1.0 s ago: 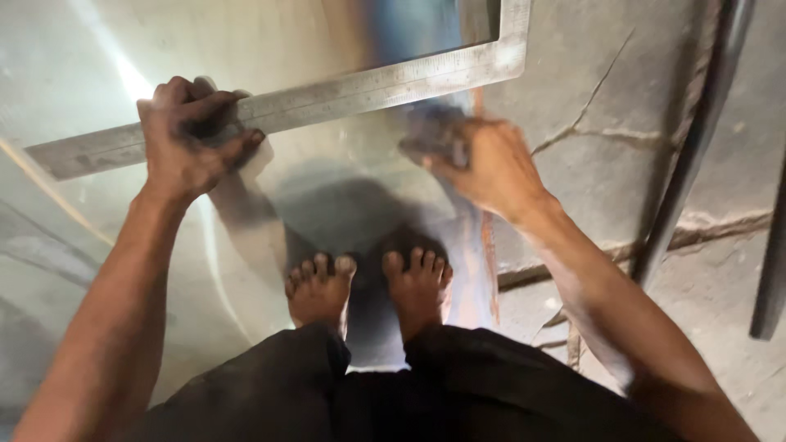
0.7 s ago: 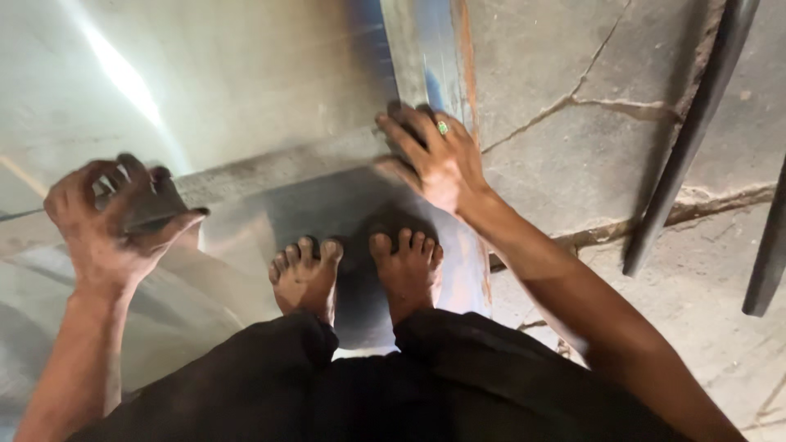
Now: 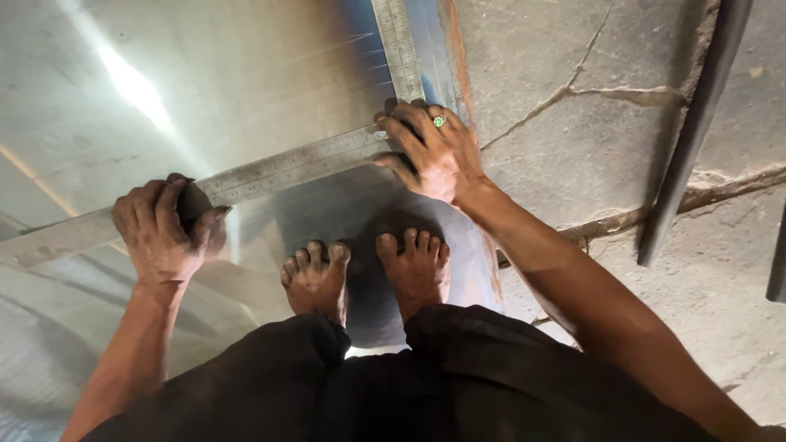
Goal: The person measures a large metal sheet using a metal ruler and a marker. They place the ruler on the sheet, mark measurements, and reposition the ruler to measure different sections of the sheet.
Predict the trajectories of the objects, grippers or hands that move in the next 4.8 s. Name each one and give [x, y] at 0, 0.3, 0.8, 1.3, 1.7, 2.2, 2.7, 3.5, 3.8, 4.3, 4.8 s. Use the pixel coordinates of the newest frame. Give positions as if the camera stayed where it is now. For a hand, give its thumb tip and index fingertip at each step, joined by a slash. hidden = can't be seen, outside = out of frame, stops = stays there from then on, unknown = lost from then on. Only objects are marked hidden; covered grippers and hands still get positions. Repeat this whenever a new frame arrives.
L-shaped metal ruler: [243, 183] [244, 179] [235, 182] [224, 180] [271, 161] [343, 140] [324, 218] [351, 268] stops
small thin marker: hidden hidden hidden hidden [389, 213] [400, 297] [407, 349] [470, 345] [472, 321] [465, 274] [458, 266]
left hand: [222, 202]/[181, 175] [282, 182]/[241, 130] [402, 155]/[388, 44] [192, 174]/[169, 147] [306, 170]/[277, 138] [297, 175]/[275, 152] [291, 267]/[245, 249] [361, 280]/[353, 258] [358, 285]/[352, 261] [359, 292]/[351, 267] [363, 287]/[355, 261]
right hand: [375, 157]/[380, 115] [435, 116]/[417, 84] [441, 94]/[432, 57] [392, 148]/[359, 117] [376, 252]/[394, 199] [430, 426]/[426, 417] [416, 367]/[397, 350] [473, 359]/[466, 334] [471, 324]/[471, 309] [466, 270]/[463, 264] [466, 271]/[463, 263]

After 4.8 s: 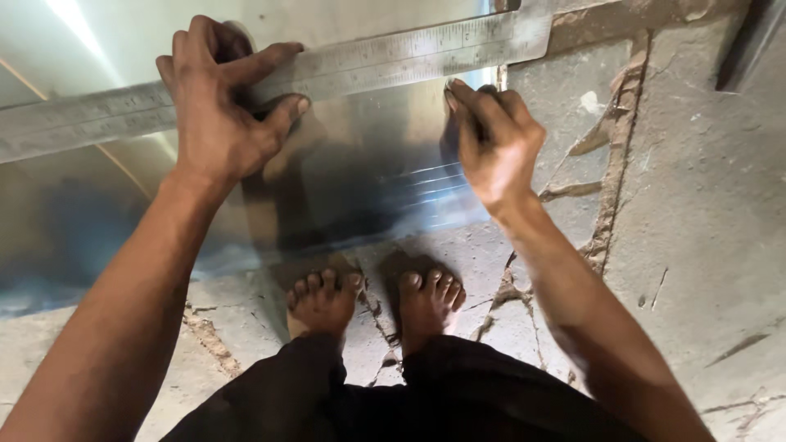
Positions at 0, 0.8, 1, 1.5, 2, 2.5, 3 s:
L-shaped metal ruler: [292, 77] [283, 77] [284, 80] [286, 161] [319, 191] stops
small thin marker: [451, 86] [430, 88] [431, 82] [435, 138] [438, 186] [441, 229] [464, 188]
left hand: [305, 113]/[292, 57] [305, 112]/[293, 56] [307, 114]/[293, 58] [328, 175]/[313, 126] [339, 209]/[327, 172] stops
right hand: [461, 95]/[458, 79] [437, 106]/[435, 86] [443, 93]/[438, 83] [415, 293]/[410, 281] [417, 272]/[412, 262] [447, 238]/[445, 229] [464, 187]/[467, 180]

